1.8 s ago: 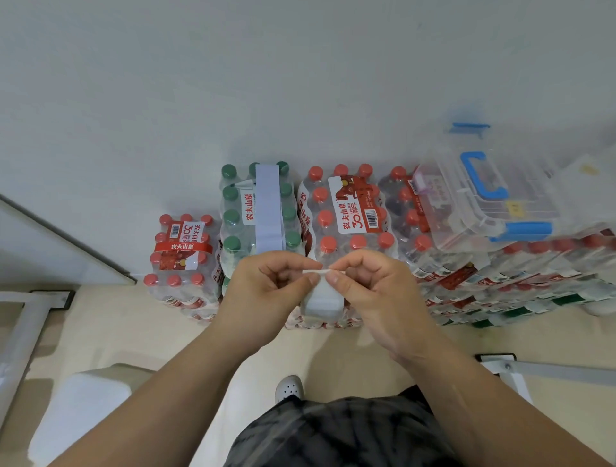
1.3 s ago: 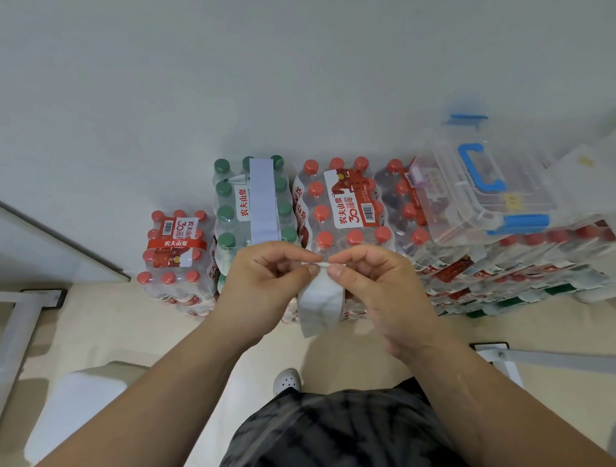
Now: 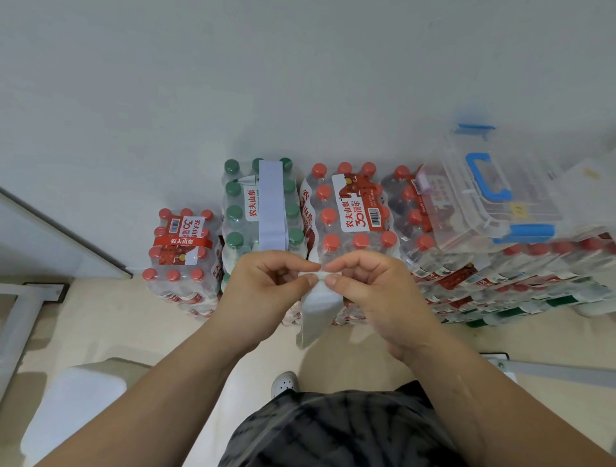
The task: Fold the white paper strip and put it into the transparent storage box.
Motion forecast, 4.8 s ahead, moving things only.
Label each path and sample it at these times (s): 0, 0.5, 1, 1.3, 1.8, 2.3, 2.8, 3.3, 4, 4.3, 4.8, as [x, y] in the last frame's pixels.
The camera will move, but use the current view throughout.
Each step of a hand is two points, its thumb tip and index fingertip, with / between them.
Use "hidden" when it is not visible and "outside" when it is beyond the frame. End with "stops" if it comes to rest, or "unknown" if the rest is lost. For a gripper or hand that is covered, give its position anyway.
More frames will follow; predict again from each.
white paper strip: [319, 303] [319, 289] [322, 304] [318, 288] [320, 303] [319, 293] [321, 288] [326, 300] [331, 294] [328, 286] [327, 288]
left hand: [313, 278]/[318, 271] [311, 275]/[317, 266] [315, 269]/[318, 262] [313, 272]/[314, 264] [315, 276]/[318, 263] [318, 269]/[320, 261] [312, 272]/[317, 257] [321, 271]/[326, 255] [320, 266]/[326, 254] stops
right hand: [328, 280]/[323, 272] [324, 269]/[322, 263] [325, 273]/[324, 265] [327, 270]/[322, 259] [328, 269]/[325, 264] [330, 267]/[329, 260] [334, 263]/[333, 257] [339, 266]/[339, 259] [340, 271]/[343, 260] [343, 264]/[342, 258] [343, 263]/[342, 251]

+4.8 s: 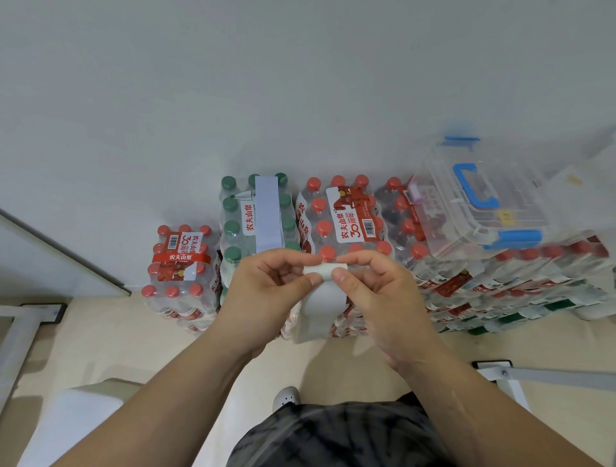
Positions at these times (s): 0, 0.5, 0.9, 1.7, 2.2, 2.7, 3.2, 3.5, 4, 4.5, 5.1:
white paper strip: [322, 299] [323, 300] [325, 290] [332, 295] [334, 289] [329, 287] [337, 285] [334, 279] [341, 279] [339, 279] [335, 278]
left hand: [317, 277]/[320, 262] [320, 275]/[323, 261] [318, 272]/[323, 257] [322, 274]/[329, 255] [329, 276]/[331, 256] [324, 271]/[331, 250] [326, 262]/[324, 253] [328, 260]/[329, 248] [325, 260]/[330, 245] [327, 261]/[329, 245] [327, 266]/[331, 251]
right hand: [337, 273]/[336, 261] [339, 271]/[337, 258] [335, 270]/[335, 251] [339, 273]/[340, 252] [343, 270]/[346, 254] [342, 272]/[346, 257] [346, 263]/[349, 249] [348, 257]/[352, 235] [351, 261]/[349, 238] [353, 265]/[354, 244] [351, 265]/[352, 249]

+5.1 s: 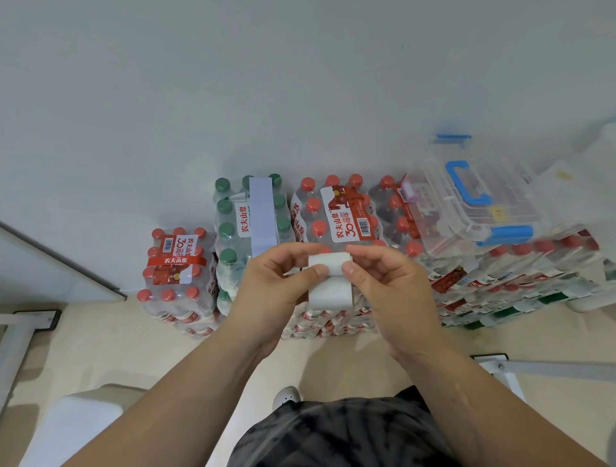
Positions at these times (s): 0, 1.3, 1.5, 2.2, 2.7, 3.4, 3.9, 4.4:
white paper strip: [330, 278] [330, 277] [326, 277] [327, 270] [338, 261] [403, 241] [586, 175] outside
left hand: [322, 267]/[326, 252] [323, 279]/[324, 263] [322, 280]/[328, 258] [325, 277]/[323, 270] [339, 270]/[344, 242] [410, 263]/[408, 219] [586, 199]/[593, 150] outside
right hand: [346, 265]/[347, 249] [345, 268]/[343, 254] [341, 273]/[338, 255] [338, 268]/[337, 247] [340, 262]/[355, 250] [406, 237]/[411, 223] [596, 170]/[596, 157] outside

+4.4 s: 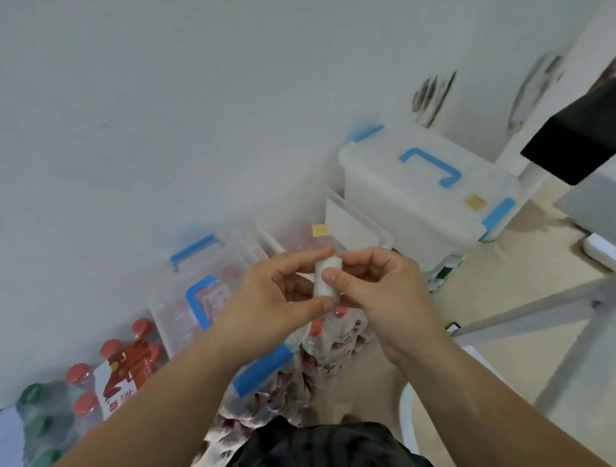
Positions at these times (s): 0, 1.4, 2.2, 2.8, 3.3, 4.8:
white paper strip: [327, 277] [365, 286] [365, 281] [364, 297] [355, 301] [249, 321]
clear plastic lid with yellow sticker: [321, 230] [326, 228] [323, 221] [327, 220] [319, 194] [205, 290]
left hand: [331, 305]/[332, 250] [338, 292]/[335, 282] [324, 276]/[330, 264] [331, 271]/[330, 260] [332, 236]/[332, 228] [188, 359]/[196, 348]
right hand: [326, 273]/[337, 261] [356, 292]/[372, 259] [358, 286]/[369, 252] [354, 298]/[362, 263] [348, 301]/[357, 262] [244, 321]/[258, 302]

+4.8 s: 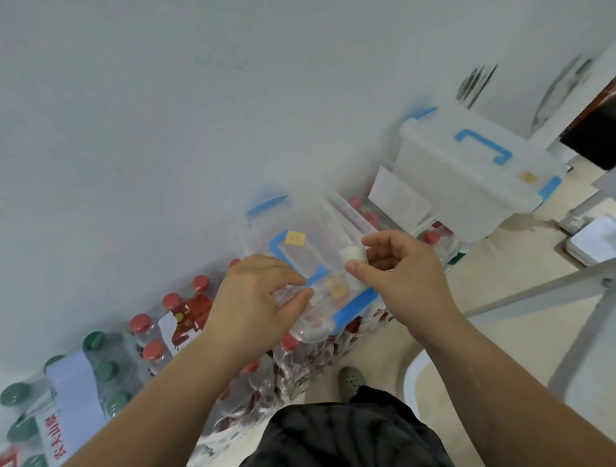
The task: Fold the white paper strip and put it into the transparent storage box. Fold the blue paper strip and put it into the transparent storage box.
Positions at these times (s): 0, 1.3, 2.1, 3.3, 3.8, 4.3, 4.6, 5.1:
white paper strip: [353, 262] [346, 214] [344, 211] hidden hidden hidden hidden [356, 207]
clear plastic lid with yellow sticker: [295, 239] [321, 206] [320, 207] [315, 208] [292, 233] [319, 221] [376, 189] [395, 171]
left hand: [308, 289]/[303, 285] [369, 215]/[336, 184] [371, 215]/[336, 183] [335, 216]/[287, 183] [293, 271]/[248, 228] [314, 257]/[281, 210] [365, 227]/[336, 189] [393, 212]/[358, 185]
right hand: [349, 261]/[362, 245] [340, 217]/[344, 213] [341, 212]/[343, 209] [333, 184]/[325, 179] [317, 238]/[320, 215] [334, 218]/[349, 196] [379, 192]/[390, 171] [384, 185]/[390, 173]

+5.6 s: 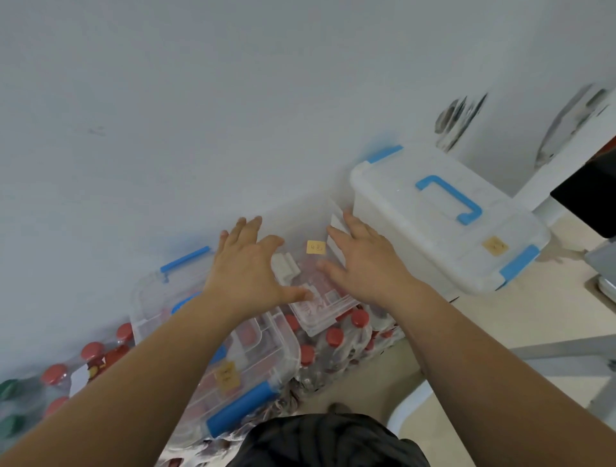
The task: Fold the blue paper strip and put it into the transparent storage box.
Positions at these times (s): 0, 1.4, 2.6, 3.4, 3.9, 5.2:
clear plastic lid with yellow sticker: [314, 247] [313, 249] [276, 270] hidden hidden hidden
left hand: [315, 292]/[284, 234] [312, 301]/[285, 222] [98, 349]/[86, 304] outside outside outside
right hand: [315, 258]/[328, 222] [302, 243]/[314, 204] [107, 314]/[121, 268] outside outside outside

